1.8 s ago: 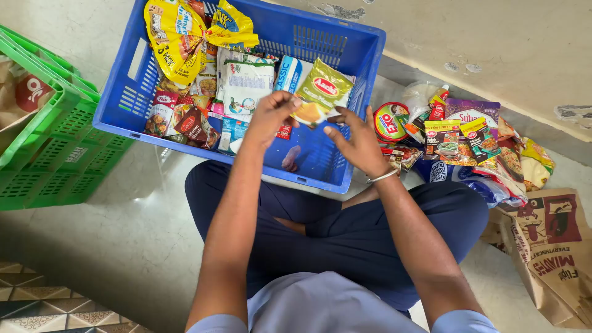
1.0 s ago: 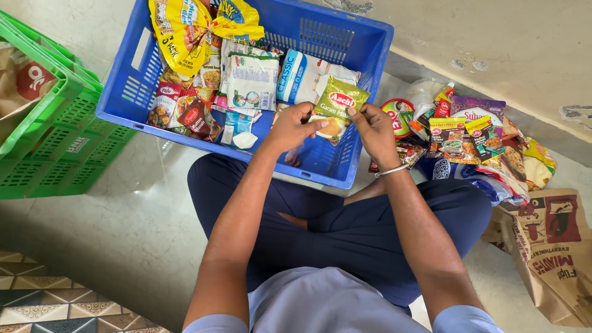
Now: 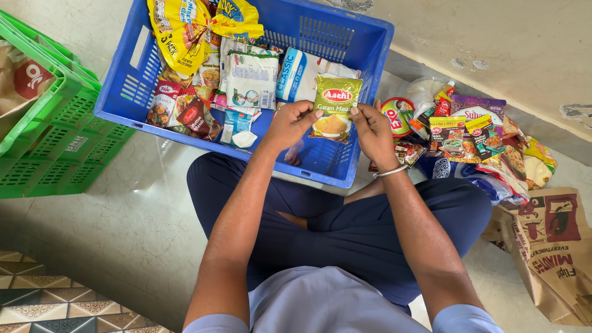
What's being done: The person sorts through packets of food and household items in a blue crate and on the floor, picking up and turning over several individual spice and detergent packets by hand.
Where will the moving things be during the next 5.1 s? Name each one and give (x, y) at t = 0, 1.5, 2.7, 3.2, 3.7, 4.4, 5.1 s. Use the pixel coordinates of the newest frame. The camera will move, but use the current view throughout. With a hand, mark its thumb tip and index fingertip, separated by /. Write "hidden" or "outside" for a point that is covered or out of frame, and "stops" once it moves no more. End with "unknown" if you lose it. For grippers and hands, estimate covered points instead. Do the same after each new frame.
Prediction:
olive green Aachi garam masala packet: (335, 108) (324, 110) (323, 104) (323, 105) (323, 106) (327, 110) (327, 110)
left hand: (321, 113)/(321, 116) (311, 105)/(317, 112) (322, 117)/(323, 109) stops
right hand: (353, 110)/(348, 114) (340, 119)/(350, 101) (348, 115)/(344, 108) (347, 115)/(343, 109) (347, 116)/(344, 110) (340, 121)/(340, 109) (342, 118)/(340, 109)

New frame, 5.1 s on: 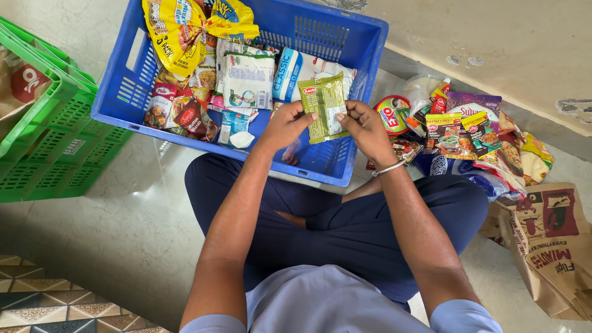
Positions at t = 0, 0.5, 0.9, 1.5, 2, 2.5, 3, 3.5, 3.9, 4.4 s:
olive green Aachi garam masala packet: (325, 109) (319, 105) (320, 114) (483, 114) (465, 131) stops
green and white Wheel detergent packet: (248, 80) (248, 80) (248, 80) (248, 80) (248, 80) (248, 80) (248, 78) (257, 88) (267, 94) (277, 101)
left hand: (316, 116)/(322, 111) (315, 113)/(320, 110) (317, 115)/(321, 113) (308, 102)/(309, 109) (309, 104)/(310, 109) (285, 103)/(282, 98) (246, 89)/(225, 78) (252, 92)/(236, 89) (262, 94)/(252, 95) (266, 94)/(240, 92)
right hand: (339, 117)/(338, 107) (318, 142)/(332, 96) (342, 136)/(322, 103) (494, 112)/(502, 105) (504, 112)/(524, 104) (314, 155)/(314, 142) (310, 158)/(312, 142) stops

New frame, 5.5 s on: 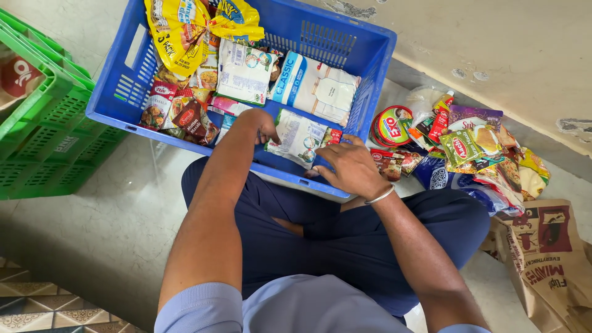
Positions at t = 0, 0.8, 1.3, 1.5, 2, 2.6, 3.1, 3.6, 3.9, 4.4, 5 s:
green and white Wheel detergent packet: (298, 138) (302, 140) (304, 128) (302, 121) (334, 117) (343, 115) (356, 106) (340, 128) (338, 128) stops
left hand: (279, 144)/(265, 140) (284, 144)/(273, 141) (293, 122)/(288, 125) (298, 110)/(297, 112) (302, 92)/(305, 94) (327, 122)/(329, 113) (331, 123)/(333, 108) (321, 115)/(321, 108) (318, 114)/(319, 106) (308, 104)/(317, 107) (326, 121)/(324, 111)
right hand: (318, 169)/(318, 152) (317, 170)/(318, 153) (318, 167)/(321, 144) (318, 155)/(337, 119) (341, 134)/(341, 121) (363, 128)/(355, 117) (376, 121)/(368, 108) (361, 124)/(352, 116) (356, 121)/(352, 116) stops

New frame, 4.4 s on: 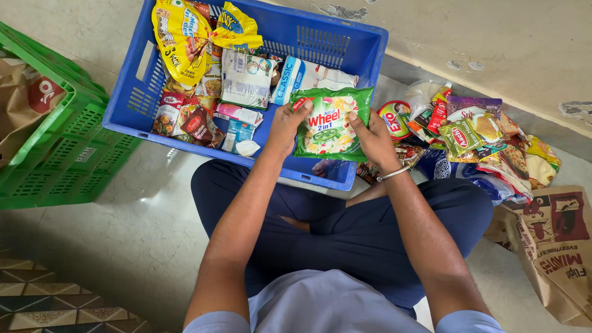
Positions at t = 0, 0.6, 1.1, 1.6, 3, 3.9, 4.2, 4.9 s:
green and white Wheel detergent packet: (331, 123) (332, 125) (330, 126) (328, 127) (491, 108) (465, 105) stops
left hand: (305, 102)/(315, 104) (323, 117)/(321, 107) (310, 108)/(318, 110) (307, 106)/(315, 110) (299, 102)/(312, 111) (297, 101)/(305, 108) (325, 125)/(318, 125) (265, 101)/(263, 94)
right hand: (351, 116)/(347, 113) (351, 117)/(347, 114) (350, 118)/(346, 116) (351, 118)/(346, 116) (511, 113)/(507, 106) (495, 105)/(529, 107) (373, 114)/(382, 99) (325, 141)/(326, 132)

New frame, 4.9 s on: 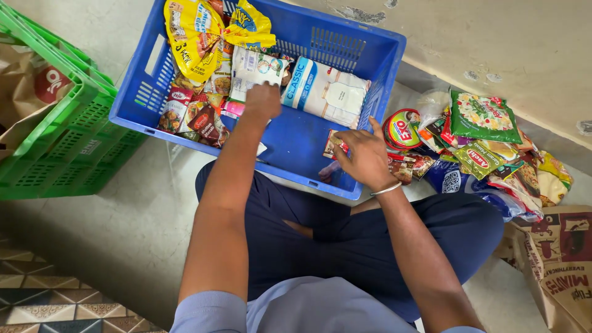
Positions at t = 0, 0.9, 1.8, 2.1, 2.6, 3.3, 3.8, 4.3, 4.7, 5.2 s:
green and white Wheel detergent packet: (256, 76) (259, 83) (270, 97) (270, 97) (278, 100) (279, 115) (274, 111) (287, 98) (336, 104) (359, 131)
left hand: (274, 101)/(273, 94) (261, 88)/(238, 78) (269, 93)/(248, 94) (275, 98)/(241, 89) (275, 101)/(243, 94) (265, 103)/(260, 102) (286, 93)/(283, 92) (286, 76)/(290, 80) (307, 110)/(314, 97) (347, 138)/(350, 121)
right hand: (335, 147)/(337, 137) (334, 146)/(335, 135) (336, 147)/(337, 137) (335, 147)/(336, 136) (333, 148)/(334, 137) (332, 151)/(335, 144) (285, 135)/(297, 104) (301, 122)/(312, 107) (367, 129)/(360, 116) (371, 129)/(372, 118)

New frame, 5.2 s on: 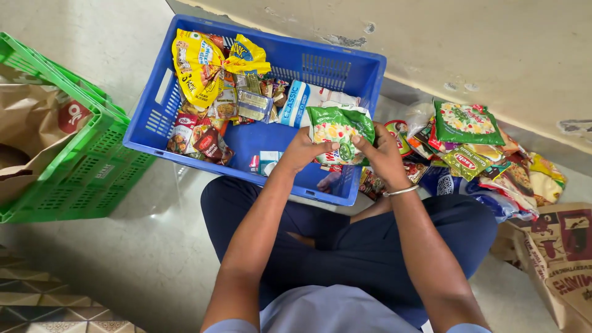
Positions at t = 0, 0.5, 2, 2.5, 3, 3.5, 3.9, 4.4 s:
green and white Wheel detergent packet: (340, 135) (344, 140) (329, 128) (341, 126) (339, 130) (339, 132) (332, 142) (341, 138)
left hand: (336, 146)/(339, 132) (333, 141)/(337, 136) (300, 118)/(318, 116) (332, 145)/(328, 115) (323, 147)/(325, 118) (314, 127)/(312, 107) (317, 126)/(313, 109) (326, 137)/(325, 116)
right hand: (358, 137)/(359, 128) (374, 132)/(362, 131) (345, 145)/(346, 135) (361, 134)/(353, 131) (381, 125)/(369, 122) (373, 131)/(371, 129) (339, 147)/(349, 130) (352, 138)/(354, 127)

